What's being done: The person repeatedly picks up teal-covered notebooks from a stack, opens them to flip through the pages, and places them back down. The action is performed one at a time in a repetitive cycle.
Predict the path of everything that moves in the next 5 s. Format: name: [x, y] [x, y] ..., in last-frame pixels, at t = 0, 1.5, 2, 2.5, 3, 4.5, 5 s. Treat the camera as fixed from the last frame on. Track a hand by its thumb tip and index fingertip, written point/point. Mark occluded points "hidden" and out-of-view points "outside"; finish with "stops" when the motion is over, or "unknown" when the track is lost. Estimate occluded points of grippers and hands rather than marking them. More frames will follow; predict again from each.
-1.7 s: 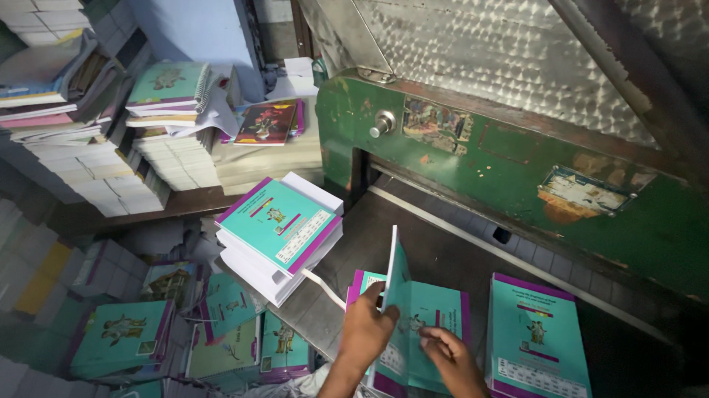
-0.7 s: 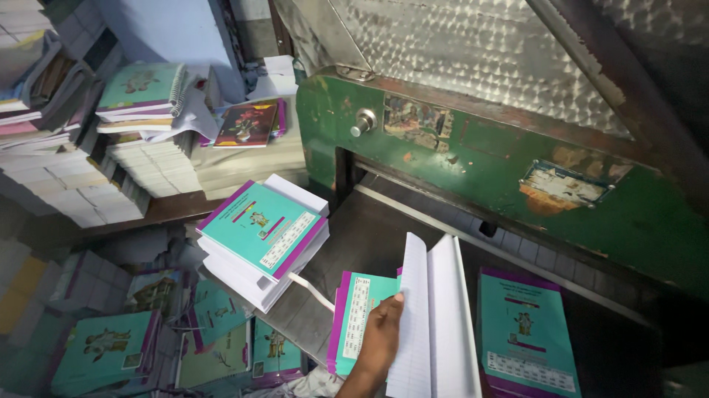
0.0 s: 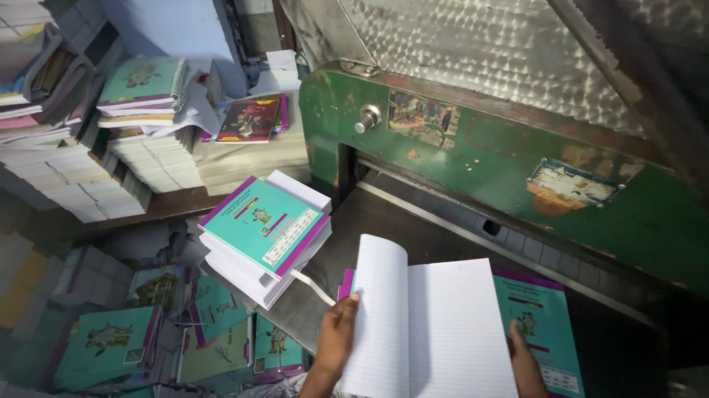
teal notebook with purple borders: [419, 329] [404, 328] [404, 329] [402, 328] [402, 330] [384, 328] [412, 329]
left hand: [355, 297]/[365, 300] [332, 316]/[327, 311] [342, 324]/[323, 316] [343, 325]/[323, 316] [344, 326]/[325, 314] [340, 302]/[341, 293] [407, 315]/[402, 301]
right hand: [509, 329]/[497, 332] [460, 339]/[493, 326] [445, 347]/[487, 325] [443, 343]/[479, 322] [446, 347]/[481, 327] [447, 348]/[469, 327] [443, 344]/[458, 326]

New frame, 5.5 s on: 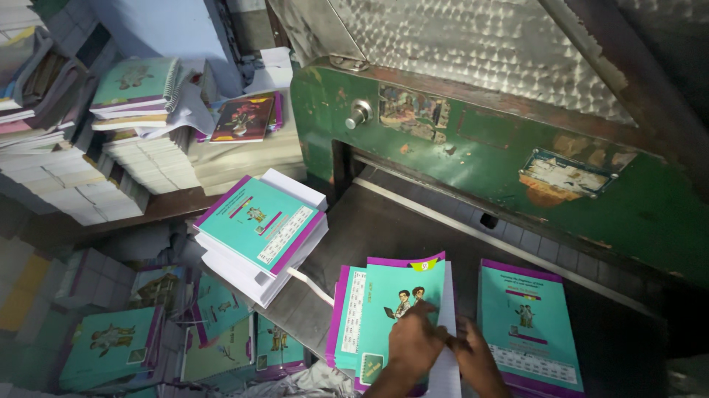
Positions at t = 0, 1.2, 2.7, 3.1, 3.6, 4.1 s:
teal notebook with purple borders: [405, 323] [409, 329] [438, 311] [416, 312] [399, 312] [419, 313]
left hand: [443, 331]/[430, 308] [370, 330]/[362, 309] [433, 320]/[423, 297] [427, 319]/[405, 296] [417, 337]/[389, 296] [402, 336]/[398, 288]
right hand: [448, 335]/[450, 318] [461, 327]/[455, 323] [446, 321]/[448, 295] [424, 329]/[425, 305] [425, 349]/[414, 332] [450, 360]/[453, 344]

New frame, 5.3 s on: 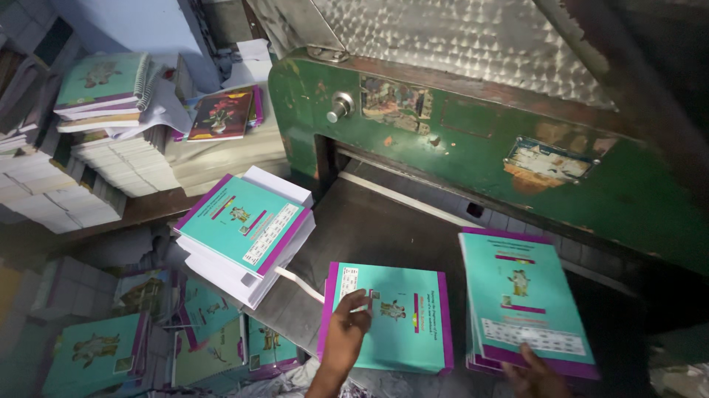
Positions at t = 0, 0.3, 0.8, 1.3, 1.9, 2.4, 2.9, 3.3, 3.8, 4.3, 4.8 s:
teal notebook with purple borders: [521, 296] [528, 305] [512, 308] [510, 311] [506, 311] [496, 304] stops
left hand: [365, 317]/[365, 289] [360, 327]/[350, 307] [360, 331]/[352, 307] [361, 335]/[354, 308] [360, 334]/[354, 307] [360, 332]/[352, 306] [358, 335]/[351, 305] [366, 338]/[357, 311] [375, 367]/[371, 324] [381, 365]/[375, 324] [396, 355]/[378, 325]
right hand: [527, 350]/[528, 342] [532, 346]/[537, 339] [517, 346]/[522, 341] [513, 344]/[511, 344] [506, 341]/[510, 352] [436, 312]/[438, 325] [404, 319]/[410, 320] [402, 321]/[409, 321] [405, 322]/[410, 321] [415, 330]/[420, 337] [417, 336]/[422, 341]

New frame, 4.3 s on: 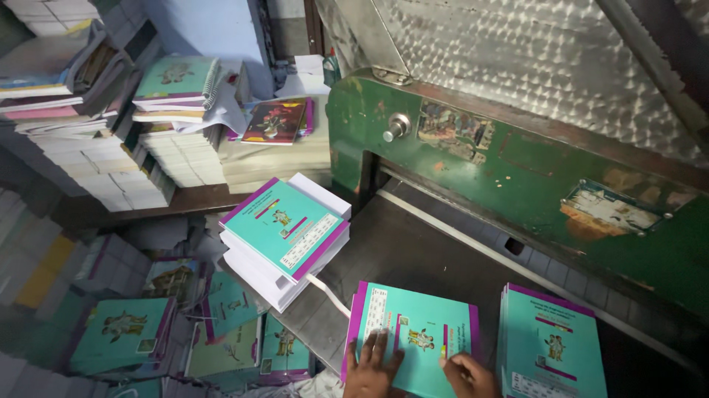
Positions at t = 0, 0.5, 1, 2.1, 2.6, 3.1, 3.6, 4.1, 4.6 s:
teal notebook with purple borders: [417, 339] [422, 336] [421, 322] [438, 314] [422, 317] [416, 324] [418, 337] stops
left hand: [402, 394]/[401, 350] [421, 387]/[405, 351] [441, 368]/[411, 345] [381, 320]/[369, 307] [389, 326]/[386, 307] [386, 332]/[383, 312] [385, 334]/[387, 317] [386, 337]/[388, 322] [390, 336]/[394, 323]
right hand: [442, 364]/[447, 373] [442, 370]/[446, 377] [426, 355]/[429, 359] [450, 346]/[448, 344] [451, 341]/[447, 336] [450, 342]/[443, 335] [470, 338]/[450, 343] [470, 344]/[454, 350] [465, 344]/[448, 354]

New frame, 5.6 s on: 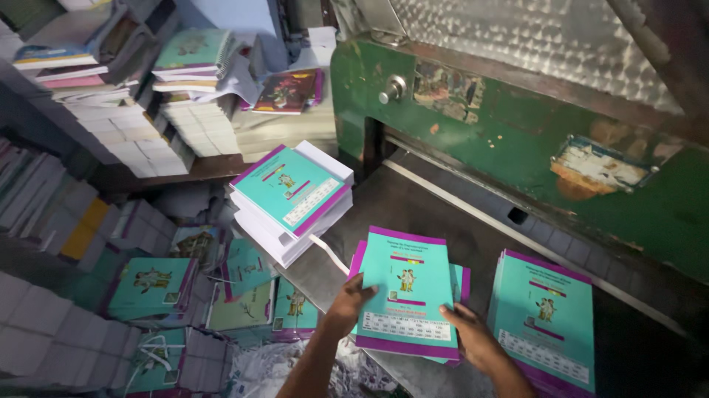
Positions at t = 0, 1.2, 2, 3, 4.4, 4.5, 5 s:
teal notebook with purple borders: [407, 292] [409, 290] [408, 289] [421, 258] [420, 290] stops
left hand: [376, 287]/[382, 278] [375, 287]/[380, 277] [375, 289]/[380, 277] [372, 272]/[375, 257] [376, 296]/[377, 278] stops
right hand: [444, 310]/[453, 309] [448, 305]/[455, 305] [447, 306]/[453, 306] [452, 287]/[452, 278] [439, 305]/[441, 292] stops

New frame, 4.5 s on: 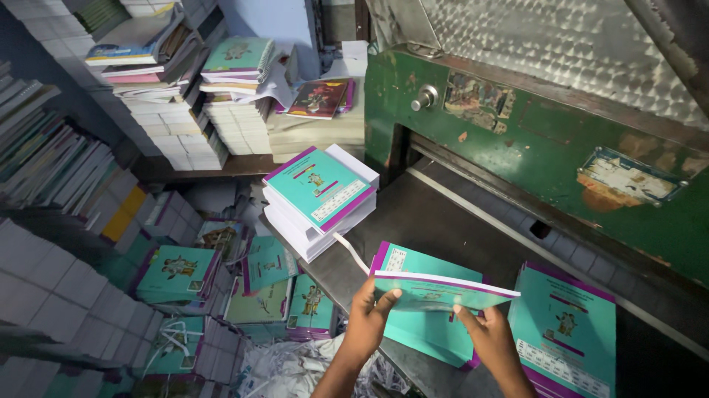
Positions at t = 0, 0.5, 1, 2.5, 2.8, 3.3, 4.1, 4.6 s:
left hand: [399, 291]/[400, 274] [399, 293]/[401, 276] [400, 290]/[402, 275] [385, 271]/[392, 261] [384, 280]/[379, 259] [385, 281]/[384, 280] stops
right hand: [458, 310]/[460, 300] [456, 310]/[460, 302] [458, 308]/[462, 296] [484, 306]/[484, 304] stops

